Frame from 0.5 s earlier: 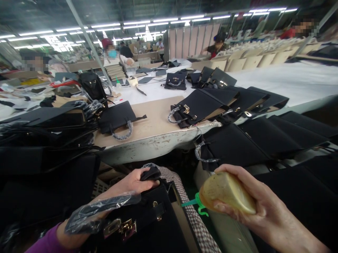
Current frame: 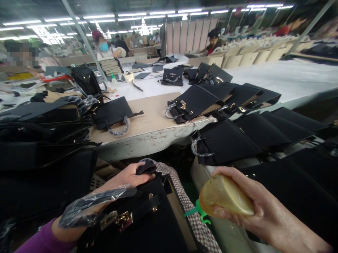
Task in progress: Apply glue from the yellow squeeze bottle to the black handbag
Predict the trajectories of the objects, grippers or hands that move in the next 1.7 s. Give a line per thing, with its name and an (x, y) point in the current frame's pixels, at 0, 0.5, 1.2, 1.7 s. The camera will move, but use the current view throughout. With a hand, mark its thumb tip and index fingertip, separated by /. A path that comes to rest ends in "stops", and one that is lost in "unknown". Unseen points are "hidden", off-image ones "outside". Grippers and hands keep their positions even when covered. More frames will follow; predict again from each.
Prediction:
yellow squeeze glue bottle with green nozzle: (223, 197) (230, 213) (230, 219) (246, 198)
black handbag with gold clasp and wrapped handles: (140, 218) (142, 225) (145, 228) hidden
right hand: (227, 197)/(226, 171) (236, 217)/(229, 186) (238, 233)/(229, 193) (259, 187)/(249, 173)

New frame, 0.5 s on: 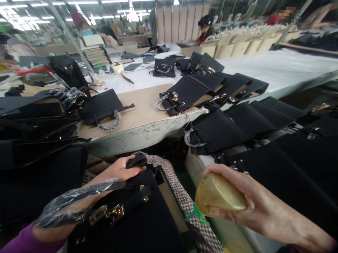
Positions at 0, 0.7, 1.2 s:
yellow squeeze glue bottle with green nozzle: (218, 195) (218, 201) (234, 181)
right hand: (223, 198)/(218, 171) (225, 212)/(218, 177) (246, 170)/(237, 159)

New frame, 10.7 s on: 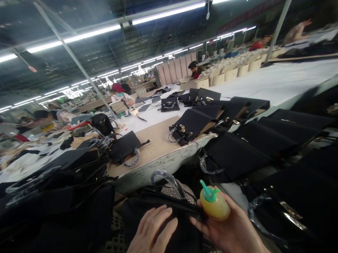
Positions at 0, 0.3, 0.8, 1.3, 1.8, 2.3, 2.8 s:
yellow squeeze glue bottle with green nozzle: (214, 204) (219, 206) (220, 207) (232, 219) (217, 210) (213, 202) (246, 206)
black handbag with gold clasp and wrapped handles: (161, 221) (170, 209) (174, 209) (175, 200) (174, 203) (171, 207) (170, 211)
left hand: (195, 248)/(194, 212) (199, 239)/(204, 204) (198, 217)/(202, 212) (187, 195)/(197, 193) (189, 203)/(201, 191) (196, 210)/(196, 204) (186, 205)/(188, 206)
right hand: (228, 184)/(222, 184) (234, 189)/(224, 189) (233, 192)/(219, 199) (249, 201)/(228, 205) (239, 195)/(220, 205) (230, 183)/(214, 199) (267, 191)/(243, 197)

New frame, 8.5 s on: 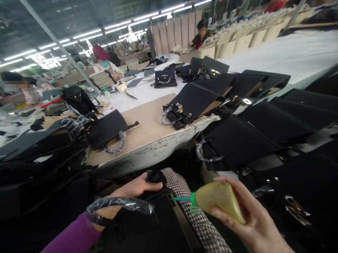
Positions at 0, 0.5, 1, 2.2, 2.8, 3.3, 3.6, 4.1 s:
yellow squeeze glue bottle with green nozzle: (219, 200) (214, 198) (218, 206) (224, 229) (231, 210) (217, 218) (222, 227) (219, 224)
black handbag with gold clasp and wrapped handles: (148, 225) (147, 228) (149, 229) (151, 242) (147, 244) stops
left hand: (181, 181)/(184, 174) (182, 182)/(184, 173) (182, 181)/(184, 176) (183, 185)/(183, 180) (181, 187)/(180, 179) stops
right hand: (227, 196)/(231, 175) (219, 194)/(222, 172) (224, 203)/(225, 182) (231, 229)/(227, 207) (240, 204)/(240, 186) (228, 215)/(235, 191) (231, 223)/(234, 197) (228, 221)/(233, 194)

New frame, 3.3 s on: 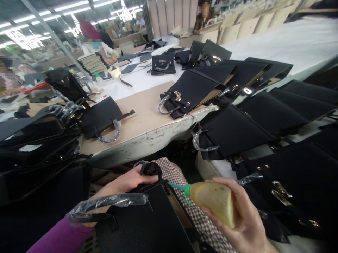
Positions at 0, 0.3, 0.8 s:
yellow squeeze glue bottle with green nozzle: (212, 201) (216, 209) (213, 206)
right hand: (223, 197)/(231, 176) (225, 205)/(229, 181) (222, 203)/(228, 179)

